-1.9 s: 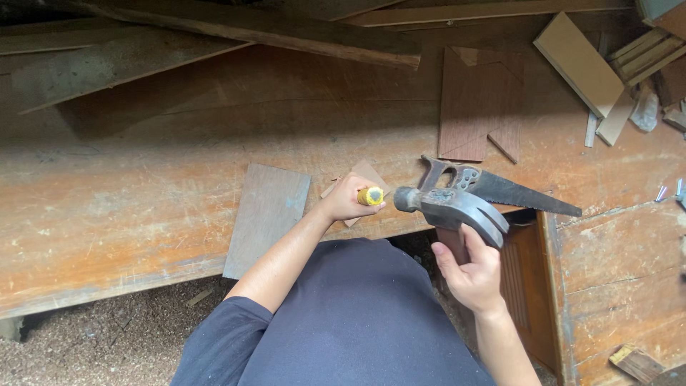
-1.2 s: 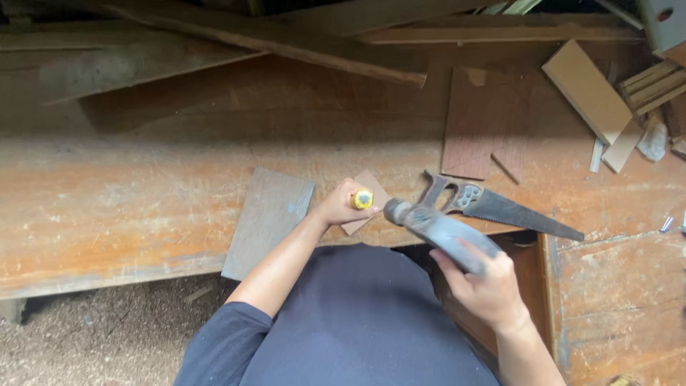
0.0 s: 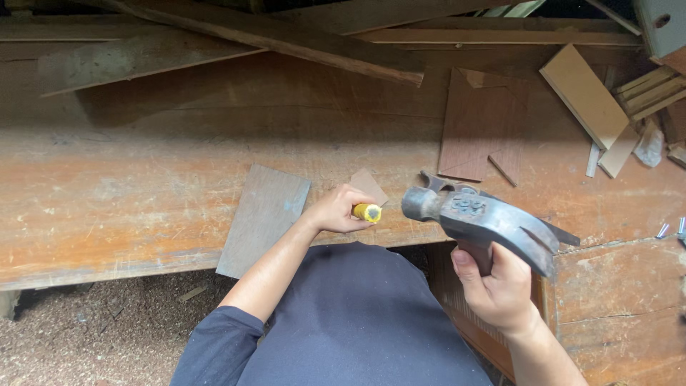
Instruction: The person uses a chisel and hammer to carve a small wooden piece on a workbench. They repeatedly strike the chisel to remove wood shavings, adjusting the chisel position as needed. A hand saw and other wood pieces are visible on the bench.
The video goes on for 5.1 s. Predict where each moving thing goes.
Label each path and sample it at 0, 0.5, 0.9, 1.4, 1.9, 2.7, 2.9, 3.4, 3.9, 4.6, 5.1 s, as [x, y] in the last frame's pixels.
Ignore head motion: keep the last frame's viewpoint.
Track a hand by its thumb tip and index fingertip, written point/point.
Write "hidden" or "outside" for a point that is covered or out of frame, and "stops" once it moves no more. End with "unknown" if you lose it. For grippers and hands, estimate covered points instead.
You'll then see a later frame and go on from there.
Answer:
claw hammer with wooden handle: [474, 234] [470, 256] [419, 241] [425, 223] [466, 269] [499, 256] [526, 302] [437, 215] [553, 269] [400, 201] [398, 208]
yellow-handled chisel: [360, 211] [358, 207] [361, 206] [359, 204] [365, 209] [349, 188] [354, 192] [360, 201] [361, 194] [356, 193] [291, 184]
left hand: [372, 224]/[374, 213] [380, 220]/[369, 214] [380, 220]/[380, 208] [380, 217]/[380, 206] [388, 216]/[376, 213] [369, 189]/[359, 195] [376, 195]/[360, 201] [385, 204]/[367, 206] [383, 197]/[368, 200] [378, 199]/[363, 200] [284, 166]/[281, 181]
right hand: [457, 249]/[462, 234] [452, 259]/[458, 244] [422, 261]/[423, 240] [421, 247]/[425, 224] [435, 258]/[438, 247] [476, 273]/[484, 255] [485, 283]/[489, 265] [428, 235]/[431, 228] [539, 257]/[507, 244] [401, 215]/[406, 214] [397, 219]/[402, 213]

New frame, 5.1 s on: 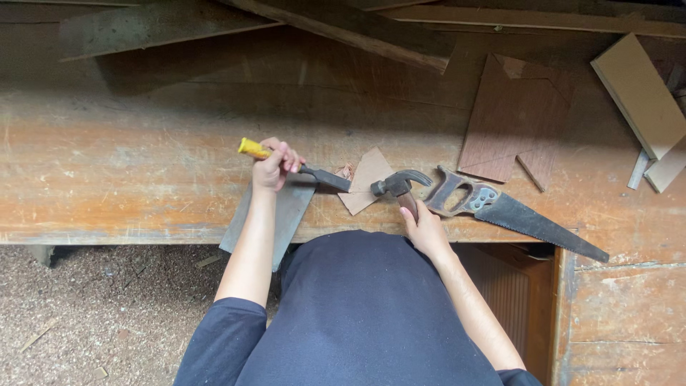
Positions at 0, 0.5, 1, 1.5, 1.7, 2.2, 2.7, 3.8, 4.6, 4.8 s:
claw hammer with wooden handle: [405, 197] [403, 195] [403, 196] [403, 196] [403, 196] [404, 195] [405, 196] [406, 207] [529, 259] [453, 254]
yellow-handled chisel: [293, 165] [303, 161] [310, 166] [314, 166] [315, 168] [310, 172] [316, 173] [342, 180] [355, 179] [357, 177]
left hand: [286, 146]/[283, 161] [299, 144]/[300, 159] [322, 156]/[313, 172] [329, 157]/[318, 172] [330, 159]/[319, 174] [321, 163]/[315, 179] [337, 165]/[328, 182] [371, 179]/[357, 185] [377, 183]/[361, 185] [375, 189]/[369, 181]
right hand: [402, 209]/[409, 202] [400, 207]/[409, 203] [400, 207]/[407, 202] [400, 207]/[407, 202] [401, 207]/[407, 202] [401, 206]/[409, 202] [402, 207]/[409, 202] [403, 228]/[407, 198] [494, 288]/[492, 248] [429, 259]/[423, 241]

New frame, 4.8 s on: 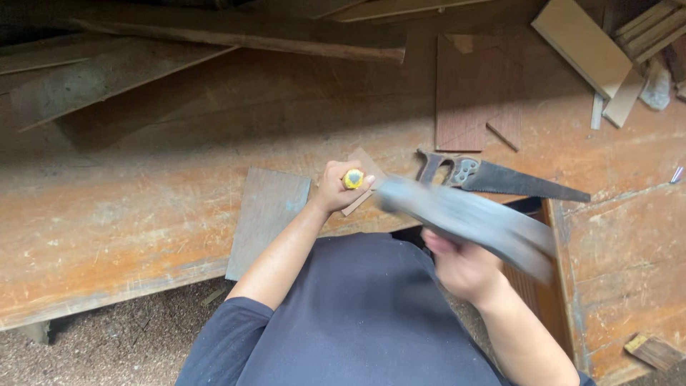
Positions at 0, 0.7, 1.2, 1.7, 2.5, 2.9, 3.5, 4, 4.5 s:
claw hammer with wooden handle: [461, 225] [415, 196] [413, 204] [414, 191] [413, 191] [432, 182] [420, 172] [470, 169] [422, 182]
left hand: [371, 188]/[363, 182] [374, 189]/[370, 181] [381, 190]/[371, 183] [382, 190]/[372, 184] [378, 189]/[375, 181] [379, 185]/[380, 174] [378, 179]/[373, 173] [377, 180]/[364, 185] [377, 185]/[373, 180]
right hand: [440, 235]/[430, 221] [414, 220]/[419, 197] [418, 224]/[420, 204] [417, 213]/[415, 205] [421, 215]/[424, 196] [434, 212]/[434, 189] [422, 195]/[424, 193] [480, 199]/[458, 188] [426, 197]/[427, 183]

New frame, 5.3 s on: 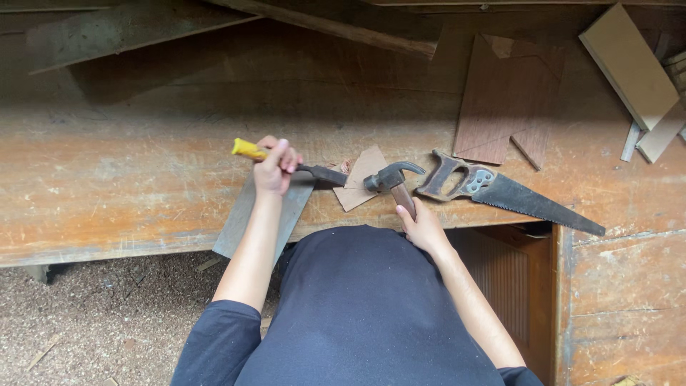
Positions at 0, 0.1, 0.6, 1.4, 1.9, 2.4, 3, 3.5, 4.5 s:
yellow-handled chisel: [289, 164] [286, 168] [297, 164] [321, 163] [321, 170] [324, 173] [320, 167] [318, 165] [319, 154]
left hand: [285, 142]/[275, 157] [269, 144]/[265, 160] [298, 148]/[292, 162] [342, 154]/[333, 166] [353, 166]/[345, 178] [355, 163]/[348, 176] [334, 159]/[326, 167] [329, 156]/[321, 164] [336, 141]/[327, 150]

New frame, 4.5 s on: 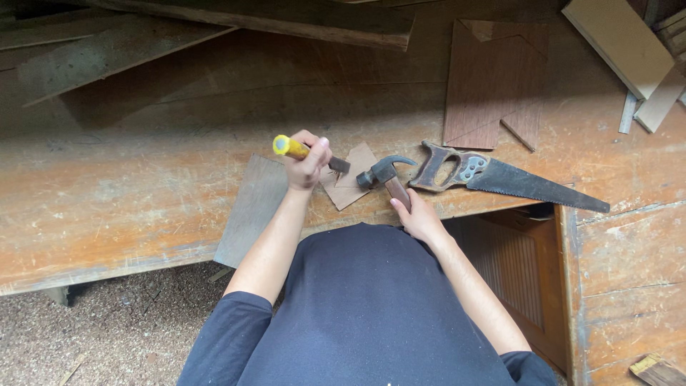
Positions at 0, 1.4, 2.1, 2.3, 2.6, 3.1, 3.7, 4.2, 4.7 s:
claw hammer with wooden handle: [393, 186] [393, 184] [394, 183] [396, 182] [395, 182] [398, 181] [398, 181] [524, 255] [374, 218]
yellow-handled chisel: [308, 154] [306, 169] [289, 170] [294, 170] [295, 172] [310, 181] [324, 181] [337, 186] [340, 186]
left hand: [323, 139]/[315, 149] [324, 157]/[317, 165] [304, 159]/[298, 169] [308, 161]/[301, 170] [310, 163]/[303, 170] [339, 172]/[333, 180] [350, 173]/[338, 179] [357, 181]/[346, 186] [359, 196]/[353, 188]
right hand: [393, 200]/[405, 191] [394, 197]/[402, 191] [395, 197]/[404, 189] [396, 197]/[405, 190] [395, 196]/[403, 192] [397, 195]/[405, 190] [396, 196]/[398, 197] [482, 259]/[485, 230] [380, 246]/[391, 224]

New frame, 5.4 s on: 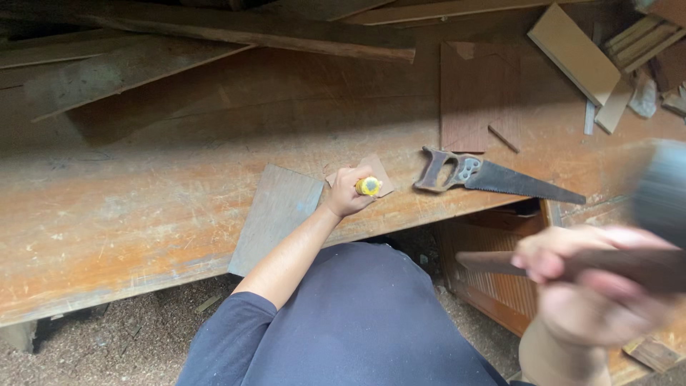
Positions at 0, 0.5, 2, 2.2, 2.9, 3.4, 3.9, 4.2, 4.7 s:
claw hammer with wooden handle: [616, 257] [415, 207] [474, 201] [569, 243] [434, 194] [425, 196] [413, 182] [406, 190] [405, 194]
yellow-handled chisel: [366, 187] hidden [371, 189] [370, 188] [362, 186] [362, 185] [363, 184] [327, 171] [295, 173]
left hand: [378, 192]/[370, 188] [384, 193]/[377, 189] [383, 192]/[380, 182] [381, 191]/[374, 186] [389, 189]/[381, 179] [388, 190]/[384, 179] [381, 180]/[370, 183] [347, 167]/[339, 173] [283, 148]/[279, 157]
right hand: [605, 282]/[575, 246] [421, 233]/[428, 218] [470, 223]/[464, 208] [515, 238]/[517, 219] [440, 219]/[439, 193] [435, 215]/[435, 199] [415, 195]/[416, 202] [408, 203]/[409, 206] [408, 203]/[410, 203]

